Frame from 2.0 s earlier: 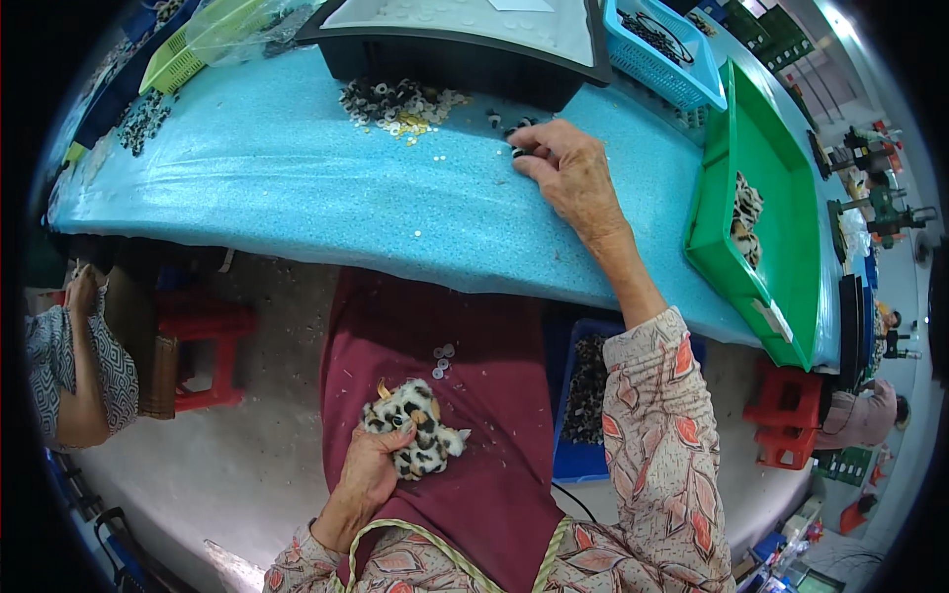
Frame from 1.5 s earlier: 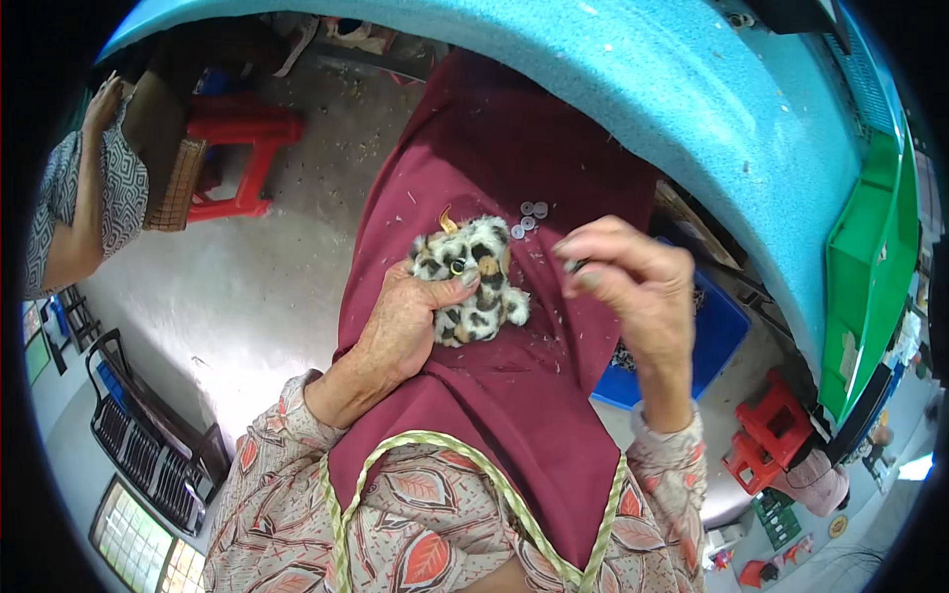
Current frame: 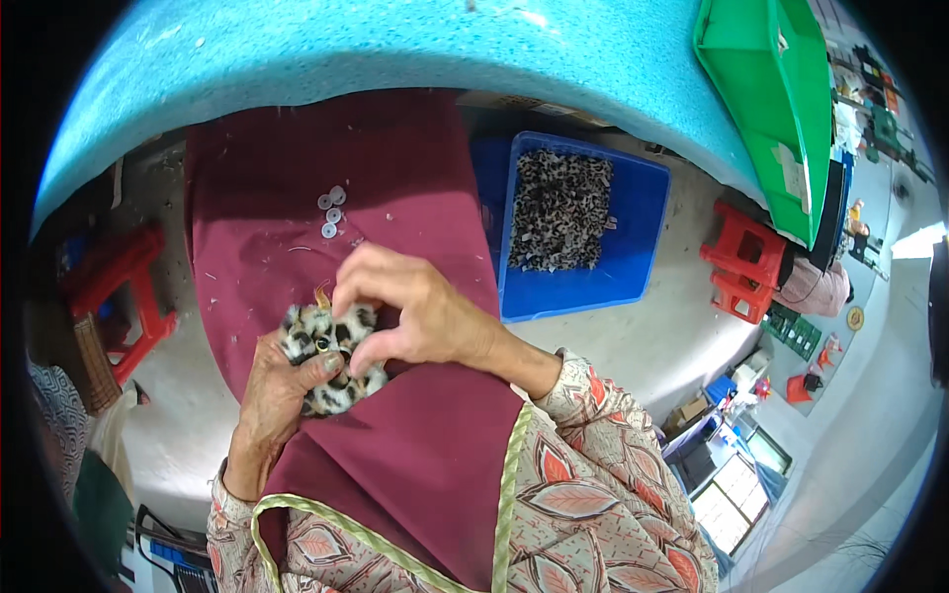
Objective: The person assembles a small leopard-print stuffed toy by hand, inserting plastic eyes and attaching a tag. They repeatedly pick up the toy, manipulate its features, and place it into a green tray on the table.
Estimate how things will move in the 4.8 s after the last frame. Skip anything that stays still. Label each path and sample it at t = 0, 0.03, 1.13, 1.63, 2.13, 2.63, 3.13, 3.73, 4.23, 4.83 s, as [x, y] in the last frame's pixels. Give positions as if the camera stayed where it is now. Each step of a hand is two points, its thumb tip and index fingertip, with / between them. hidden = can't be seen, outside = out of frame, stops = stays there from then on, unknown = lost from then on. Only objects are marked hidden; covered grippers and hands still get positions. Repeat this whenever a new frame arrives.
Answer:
leopard-print plush toy: [332, 356] [334, 355] [318, 427] [318, 398] [335, 382] [313, 392] [308, 392] [317, 382] [315, 376] [285, 323]
white plastic washer: [337, 194] [337, 194] [337, 194] [337, 194] [336, 193] [330, 181] [300, 347] [305, 346] hidden hidden
left hand: [346, 356]/[344, 325] [345, 359]/[345, 329] [342, 403]/[304, 394] [310, 382]/[307, 365] [330, 368]/[331, 349] [312, 384]/[304, 363] [318, 381]/[300, 363] [314, 373]/[304, 354] [305, 365]/[293, 342] [273, 302]/[267, 251]
right hand: [349, 341]/[349, 315] [348, 327]/[343, 302] [338, 394]/[348, 388] [343, 373]/[361, 358] [350, 193]/[338, 188] [335, 179]/[320, 169] [311, 340]/[294, 305] [327, 344]/[305, 329] [317, 340]/[302, 333] [304, 289]/[304, 296]

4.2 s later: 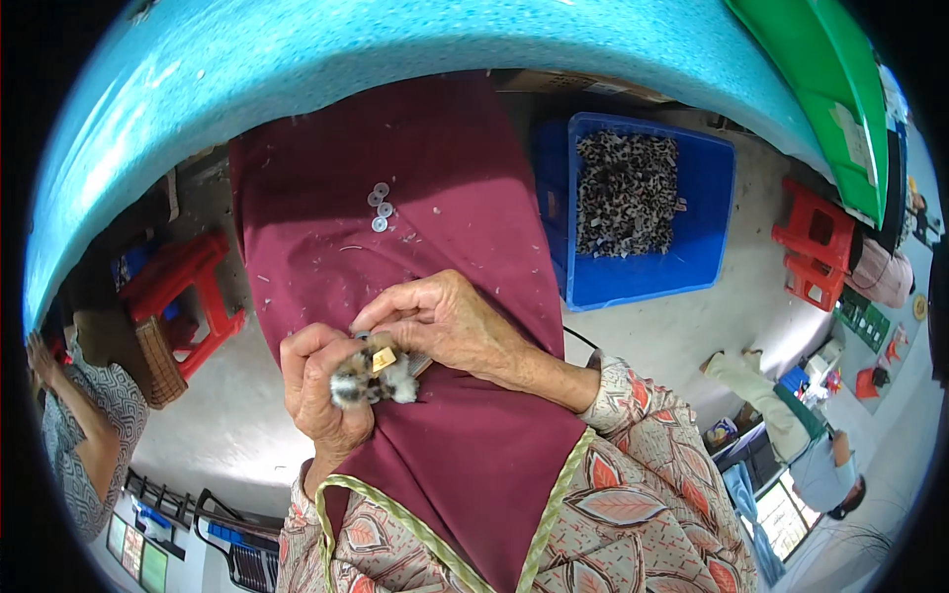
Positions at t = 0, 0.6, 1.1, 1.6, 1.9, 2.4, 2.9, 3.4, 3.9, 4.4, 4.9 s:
leopard-print plush toy: [374, 372] [345, 321] [338, 316] [352, 323] [364, 317] [381, 336] [405, 349] [410, 362] [409, 368] [397, 388] [376, 388]
yellow-rimmed plastic eye: hidden hidden hidden hidden hidden hidden [410, 342] [419, 342] [424, 349] [413, 369] [407, 368]
left hand: [364, 361]/[352, 340] [333, 301]/[324, 252] [327, 306]/[329, 267] [348, 312]/[338, 277] [356, 312]/[352, 285] [357, 332]/[380, 302] [378, 333]/[396, 308] [370, 349]/[405, 322] [377, 374]/[408, 330] [374, 387]/[393, 355] [352, 414]/[389, 349]
right hand: [375, 337]/[360, 330] [361, 288]/[362, 295] [358, 334]/[364, 308] [365, 326]/[377, 303] [380, 299]/[365, 281] [398, 285]/[395, 267] [390, 299]/[383, 295] [390, 321]/[392, 310] [393, 327]/[392, 314] [388, 351]/[383, 343] [379, 340]/[375, 331]

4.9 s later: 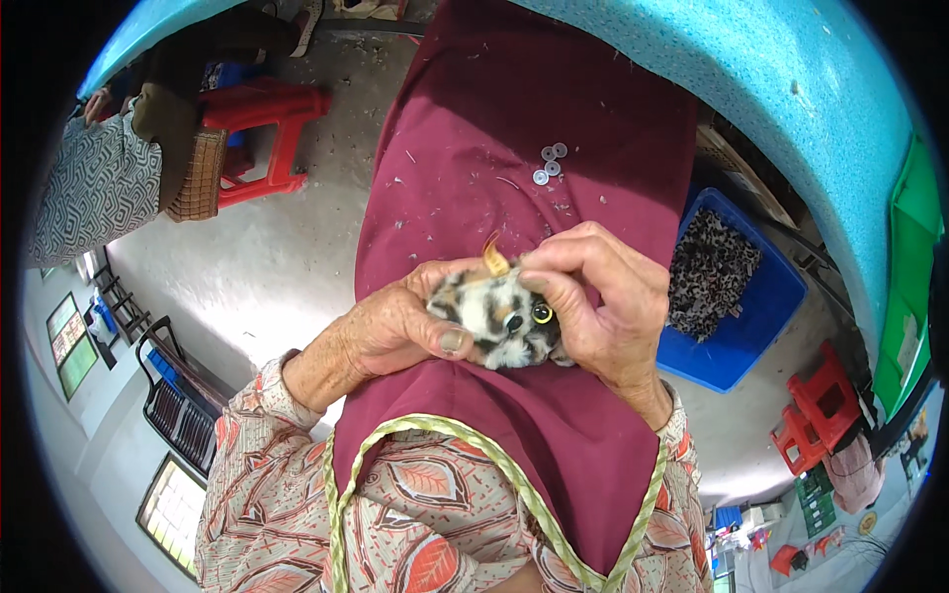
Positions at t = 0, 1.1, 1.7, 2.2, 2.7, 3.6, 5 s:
leopard-print plush toy: [497, 314] [514, 285] [520, 302] [520, 298] [520, 299] [495, 270] [499, 254]
yellow-rimmed plastic eye: [541, 313] [557, 280] [571, 301] [572, 300] [575, 299] hidden hidden
left hand: [463, 326]/[516, 285] [488, 235]/[528, 247] [510, 330]/[536, 273] [511, 295]/[537, 274] [503, 277]/[532, 274] [477, 258]/[501, 225] [482, 227]/[510, 222]
right hand: [528, 272]/[539, 263] [536, 239]/[537, 216] [520, 240]/[523, 239] [527, 235]/[530, 233] [533, 234]/[535, 234] unknown

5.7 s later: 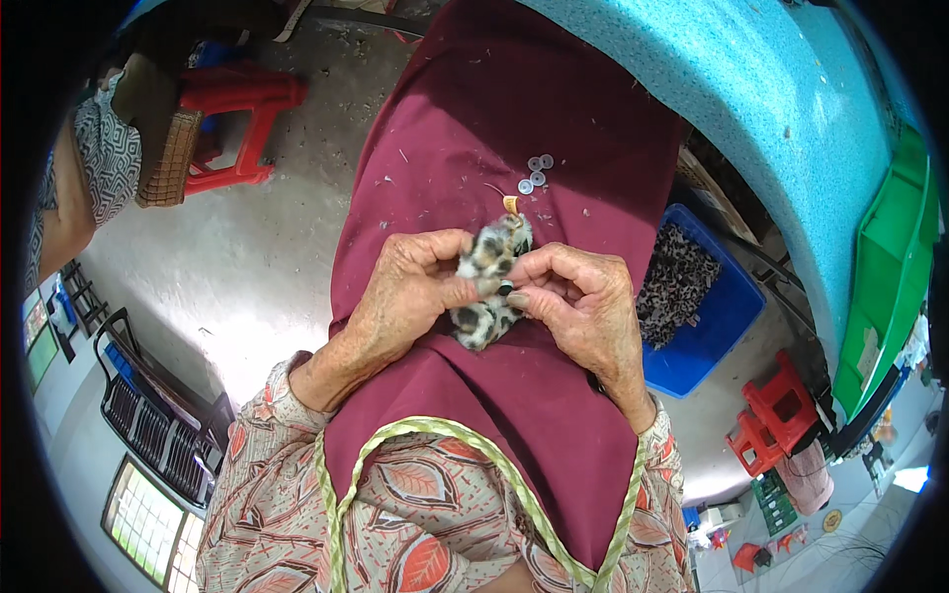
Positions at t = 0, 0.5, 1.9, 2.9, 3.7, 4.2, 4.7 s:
leopard-print plush toy: [489, 282] [508, 304] [450, 329] [467, 342] [482, 360] [485, 367] [481, 372]
white plastic washer: [546, 162] [546, 162] [546, 162] [546, 162] [546, 162] [556, 156] [464, 335]
left hand: [496, 285]/[500, 266] [501, 337]/[514, 303] [440, 382]/[443, 376] [436, 372]/[450, 347] [450, 345]/[474, 338] [465, 369]/[460, 365] [458, 372]/[460, 366]
right hand: [518, 293]/[516, 277] [532, 291]/[528, 246] [496, 373]/[493, 365] [505, 381]/[497, 371] [582, 182]/[577, 175] [563, 152]/[558, 140] [476, 334]/[464, 321]

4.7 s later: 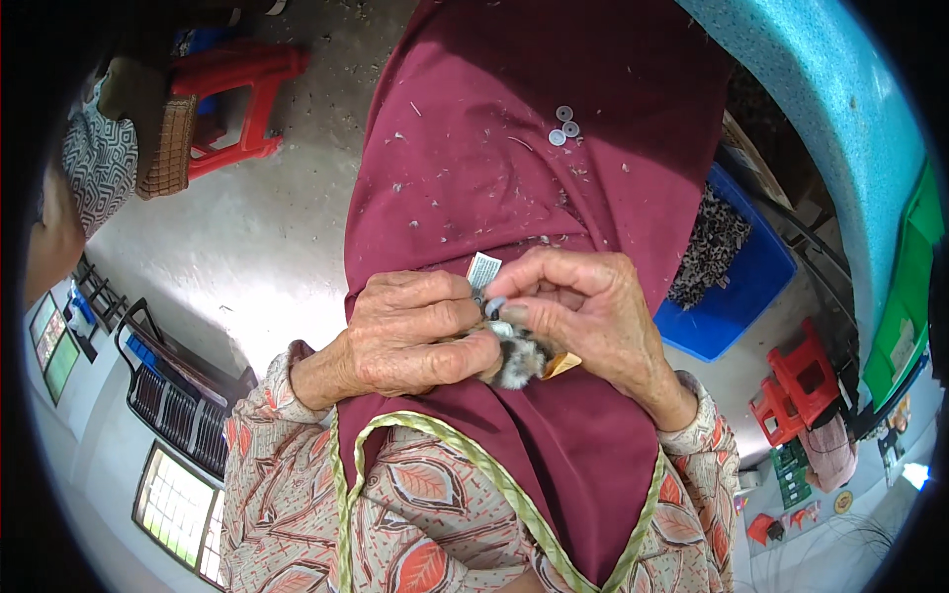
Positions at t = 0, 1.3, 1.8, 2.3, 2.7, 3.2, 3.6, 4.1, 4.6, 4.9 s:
leopard-print plush toy: [515, 348] [502, 306] [499, 318] [486, 318] [493, 285] [468, 237] [473, 236] [477, 230] [491, 264] [491, 283]
left hand: [488, 348]/[491, 344] [481, 274]/[495, 244] [499, 313]/[494, 281] [497, 328]/[478, 290] [492, 274]/[482, 245] [453, 230]/[463, 196] [454, 228]/[465, 199] [466, 222]/[469, 199] [447, 285]/[516, 241] [447, 275]/[506, 255]
right hand: [508, 305]/[494, 291] [522, 300]/[524, 273] [486, 348]/[520, 311] [480, 339]/[521, 313] [497, 289]/[523, 267] [461, 256]/[486, 216] [462, 240]/[487, 220] [491, 221]/[491, 209] [522, 223]/[518, 212] [517, 239]/[514, 227]

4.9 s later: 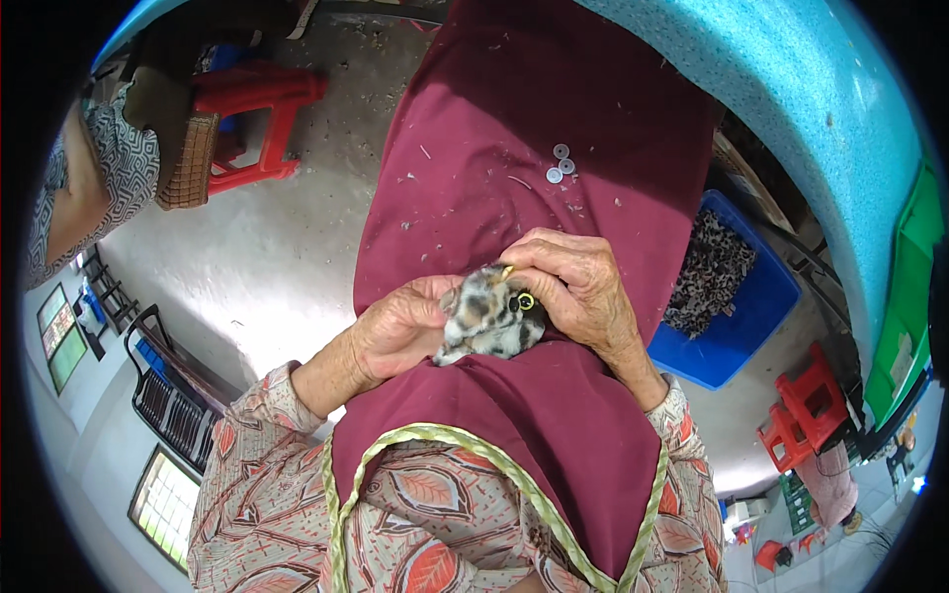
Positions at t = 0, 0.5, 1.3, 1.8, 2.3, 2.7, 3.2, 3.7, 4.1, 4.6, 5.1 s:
leopard-print plush toy: [489, 314] [585, 310] hidden hidden hidden hidden hidden hidden hidden hidden hidden
leopard-print plush toy: hidden hidden hidden [927, 227] hidden [891, 255] [682, 187] [659, 173] [657, 170] [582, 196] [576, 234]
left hand: [448, 306]/[506, 288] [524, 292]/[563, 249] [550, 220]/[558, 205] [549, 190]/[549, 181] [559, 180]/[555, 172] [777, 317]/[780, 182] [753, 167]/[739, 137] [656, 195]/[658, 100] [609, 202]/[601, 116] [567, 143]/[608, 154] [572, 179]/[605, 185]
right hand: [515, 275]/[512, 263] [642, 297]/[633, 286] [878, 184]/[884, 179] unknown

